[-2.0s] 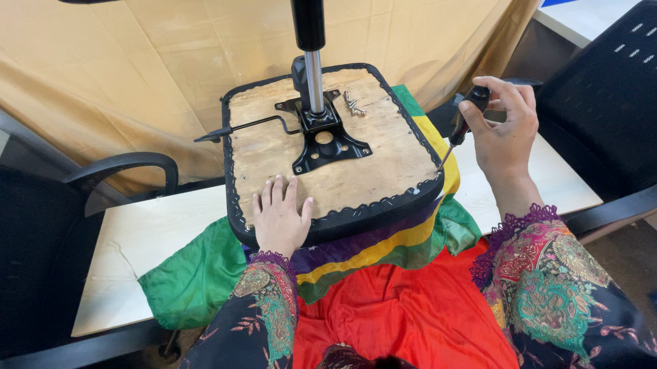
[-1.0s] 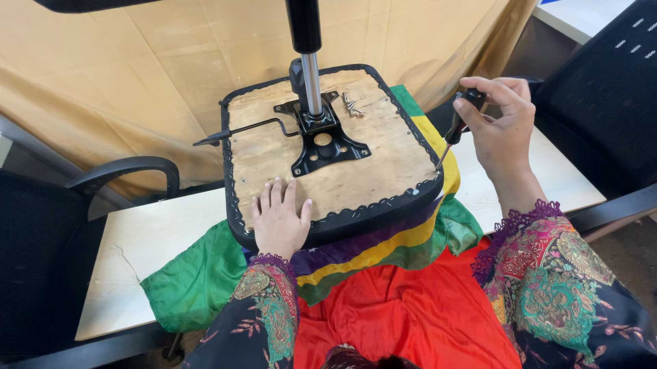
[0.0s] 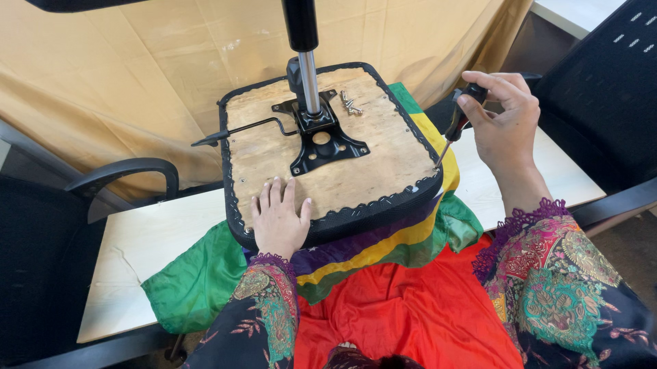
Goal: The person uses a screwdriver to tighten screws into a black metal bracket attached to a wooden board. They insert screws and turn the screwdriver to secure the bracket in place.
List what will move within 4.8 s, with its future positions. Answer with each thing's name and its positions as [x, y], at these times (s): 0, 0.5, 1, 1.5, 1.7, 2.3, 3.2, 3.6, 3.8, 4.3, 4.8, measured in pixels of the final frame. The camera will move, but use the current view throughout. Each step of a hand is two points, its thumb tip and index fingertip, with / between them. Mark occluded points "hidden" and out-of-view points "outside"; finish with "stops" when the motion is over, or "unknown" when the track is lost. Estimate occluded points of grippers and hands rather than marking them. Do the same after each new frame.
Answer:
black-handled screwdriver: [457, 126] [455, 127] [454, 128] [451, 134] [452, 132] [452, 133] [448, 137] stops
right hand: [458, 100]/[463, 75] [457, 102]/[458, 77] [457, 99]/[462, 83] [449, 103]/[454, 93] [459, 101]/[458, 88] [468, 97]/[459, 87] [449, 104]/[450, 96] [457, 100]/[454, 96] stops

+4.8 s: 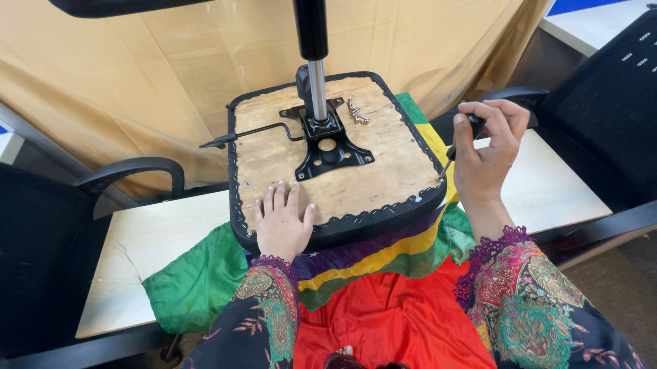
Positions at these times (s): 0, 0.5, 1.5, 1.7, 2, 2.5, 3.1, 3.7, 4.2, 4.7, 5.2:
right hand: [462, 118]/[462, 111] [473, 117]/[460, 114] [457, 118]/[459, 106] [467, 117]/[463, 110] [454, 120]/[459, 111] [443, 119]/[447, 113] [447, 117]/[451, 112] [456, 114]/[455, 109] [460, 114]/[464, 108] [454, 117]/[458, 105] [471, 111]/[467, 106]

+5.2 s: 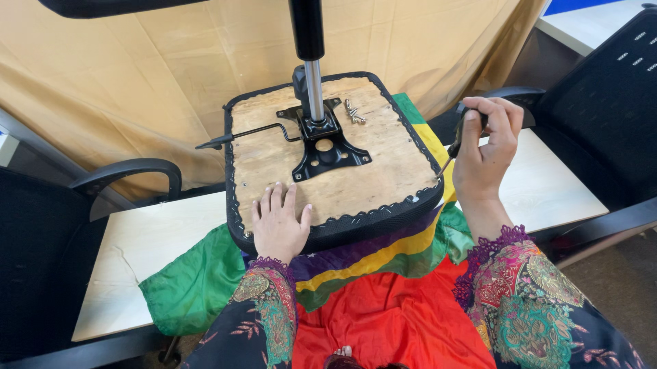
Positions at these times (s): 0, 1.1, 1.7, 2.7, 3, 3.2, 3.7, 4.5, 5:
right hand: [469, 111]/[465, 106] [470, 117]/[463, 106] [461, 116]/[453, 108] [443, 122]/[449, 111] [449, 122]/[449, 111] [445, 120]/[452, 111] [465, 113]/[462, 108] [456, 116]/[459, 107] [468, 117]/[463, 111]

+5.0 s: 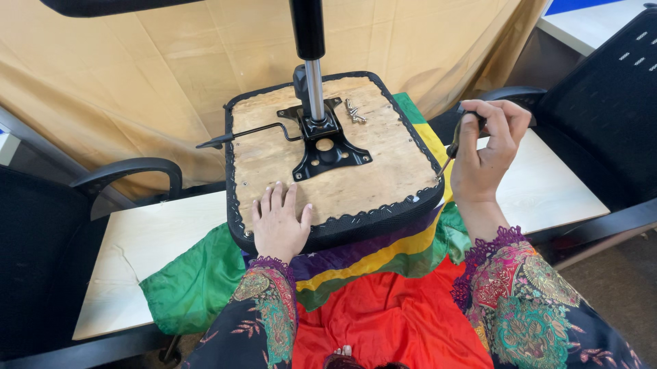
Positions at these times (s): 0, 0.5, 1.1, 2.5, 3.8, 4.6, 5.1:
black-handled screwdriver: [454, 145] [459, 144] [460, 143] [453, 143] [376, 159] [394, 153] [394, 153]
right hand: [468, 116]/[463, 111] [472, 118]/[466, 107] [479, 115]/[470, 105] [451, 129]/[462, 99] [383, 173]/[397, 172] [438, 179]/[438, 172] [436, 179]/[438, 174]

